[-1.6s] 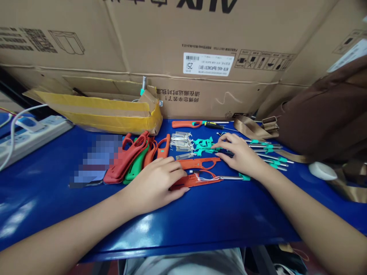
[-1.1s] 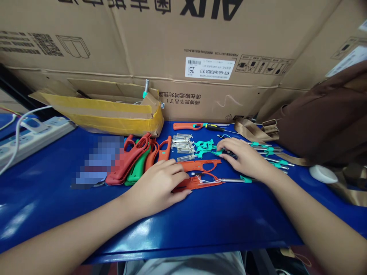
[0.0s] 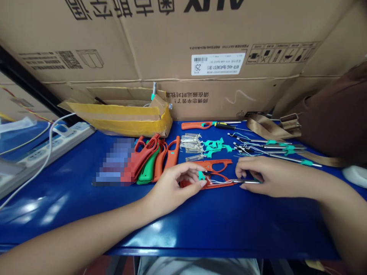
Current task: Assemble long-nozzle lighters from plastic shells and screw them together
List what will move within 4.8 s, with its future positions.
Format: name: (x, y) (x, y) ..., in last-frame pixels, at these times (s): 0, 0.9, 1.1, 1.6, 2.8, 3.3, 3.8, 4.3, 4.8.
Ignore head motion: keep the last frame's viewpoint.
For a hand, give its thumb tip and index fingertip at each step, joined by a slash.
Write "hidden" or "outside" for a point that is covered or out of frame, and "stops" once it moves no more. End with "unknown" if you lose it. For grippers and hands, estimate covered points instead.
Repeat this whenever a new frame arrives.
orange lighter shell with nozzle and wires: (213, 182) (210, 181) (210, 181) (209, 179) (204, 181) stops
teal plastic trigger: (202, 176) (199, 183) (199, 182) (197, 178) (197, 174) (198, 175) (199, 177) (199, 177) (200, 181)
small black screwdriver: (252, 182) hidden hidden hidden hidden hidden hidden hidden (232, 186)
left hand: (205, 183)/(205, 172) (194, 189)/(196, 190) (196, 189)/(196, 183) (194, 184)/(194, 183) (197, 185)/(198, 176) (197, 185)/(198, 178) (197, 185)/(198, 179) (198, 185)/(196, 184) (201, 189)/(201, 186)
right hand: (243, 186)/(243, 182) (238, 181)/(238, 187) (236, 180)/(238, 187) (238, 176)/(240, 186) (219, 183)/(218, 184) stops

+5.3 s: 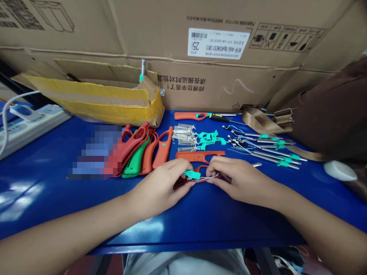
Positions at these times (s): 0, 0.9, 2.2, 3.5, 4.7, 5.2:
small black screwdriver: (224, 179) (221, 179) (223, 179) (232, 175) (222, 179) (220, 181)
left hand: (192, 181)/(193, 180) (193, 179)/(192, 179) (189, 176)/(191, 175) stops
right hand: (211, 178)/(210, 180) (213, 180)/(209, 181) (210, 179)/(204, 176) (220, 175)/(220, 176) (214, 182)/(206, 180) (212, 184)/(210, 186)

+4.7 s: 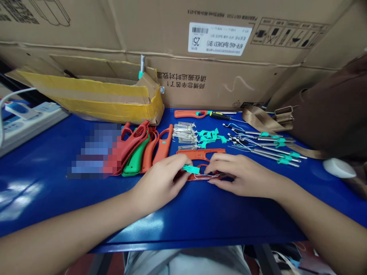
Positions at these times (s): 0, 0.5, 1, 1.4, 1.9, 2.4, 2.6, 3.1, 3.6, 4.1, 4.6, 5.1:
teal plastic trigger: (192, 170) (192, 170) (194, 171) (195, 173) (198, 167) (203, 169) (201, 169) (206, 172) (203, 174) (203, 173) stops
small black screwdriver: (222, 177) (221, 179) (205, 183) (220, 179) (224, 178) (229, 176) (231, 176) (233, 177) (230, 177) (229, 178) hidden hidden
left hand: (188, 172)/(192, 173) (189, 172)/(192, 175) (190, 174)/(193, 178) (190, 174)/(194, 178) (196, 177)/(201, 168) (196, 174)/(199, 169) (195, 172)/(196, 172) (190, 177)/(196, 172) (190, 173)/(194, 173) (192, 172)/(193, 174) (193, 172)/(195, 173) (191, 182)/(199, 170)
right hand: (215, 180)/(207, 178) (213, 182)/(211, 184) (206, 185)/(204, 187) (202, 186)/(199, 171) (210, 168)/(206, 171) (211, 165)/(214, 175) (209, 172)/(207, 172) (216, 174)/(215, 176) (215, 177)/(211, 182) (214, 177)/(210, 182) (215, 178)/(213, 183) (213, 175)/(213, 180)

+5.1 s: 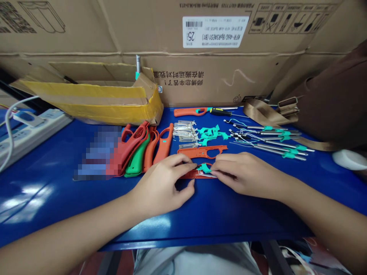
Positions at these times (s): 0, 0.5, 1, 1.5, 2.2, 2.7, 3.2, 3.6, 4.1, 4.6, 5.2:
orange lighter shell with nozzle and wires: (198, 173) (199, 173) (199, 173) (200, 175) (201, 178) (202, 180) (200, 181) (199, 181) (199, 178) (197, 177) (200, 174)
teal plastic trigger: (204, 168) (205, 168) (204, 169) (205, 172) (206, 176) (207, 176) (207, 179) (207, 178) (206, 179) (203, 176) (201, 174)
small black screwdriver: hidden hidden hidden hidden (234, 181) (232, 176) (231, 175) (231, 179) hidden hidden (224, 174)
left hand: (193, 180)/(200, 168) (191, 177)/(202, 169) (192, 177)/(200, 171) (193, 179)/(202, 173) (196, 184)/(202, 178) (197, 185)/(204, 178) (195, 187)/(201, 177) (191, 188)/(200, 177) (192, 187)/(203, 173) (203, 180)/(206, 175) (198, 177)/(202, 165)
right hand: (215, 172)/(215, 178) (217, 173)/(217, 179) (215, 173)/(214, 178) (216, 176)/(216, 182) (217, 178)/(218, 185) (216, 180)/(216, 186) (216, 181)/(217, 184) (215, 181)/(214, 185) (214, 181)/(210, 181) (211, 182)/(211, 181) (211, 178)/(211, 175)

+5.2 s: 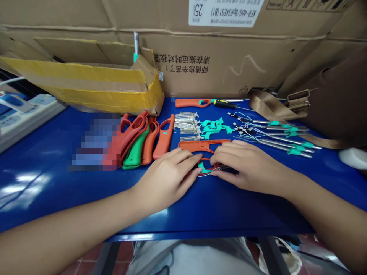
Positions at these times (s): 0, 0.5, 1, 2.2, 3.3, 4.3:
left hand: (200, 171)/(204, 159) (193, 175)/(196, 170) (194, 171)/(198, 171) (198, 176)/(200, 173) (198, 173)/(201, 172) (200, 173)/(200, 174)
right hand: (213, 172)/(213, 169) (215, 175)/(213, 172) (219, 167)/(214, 171) (215, 166)/(214, 168) (217, 169)/(214, 169) (219, 170)/(219, 172)

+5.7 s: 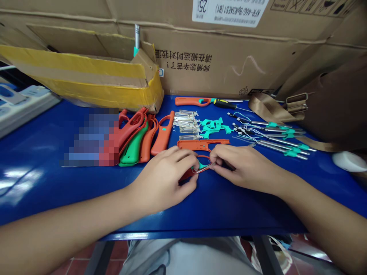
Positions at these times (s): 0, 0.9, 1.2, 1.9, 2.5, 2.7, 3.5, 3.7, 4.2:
teal plastic trigger: (202, 165) (200, 163) (201, 163) (202, 163) (205, 165) (207, 165) (210, 165) (210, 165) (203, 163)
small black screwdriver: (225, 164) (224, 164) (224, 164) (227, 163) (229, 167) (231, 167) (232, 169) (230, 167) (227, 162)
small silver piezo igniter: hidden hidden hidden hidden hidden hidden (195, 128) (197, 152) (188, 157)
left hand: (195, 175)/(197, 173) (194, 173)/(200, 173) (195, 174)/(202, 172) (195, 175)/(200, 174) (197, 152)/(200, 148) (189, 133)/(190, 132) (194, 134)/(194, 133) (197, 155)/(196, 153) (196, 164)/(196, 162)
right hand: (214, 165)/(216, 167) (214, 166)/(218, 167) (213, 167)/(217, 168) (217, 164)/(217, 166) (221, 167)/(219, 171) (222, 167)/(221, 171) (221, 168)/(222, 172) (220, 165)/(220, 169) (212, 164)/(212, 166)

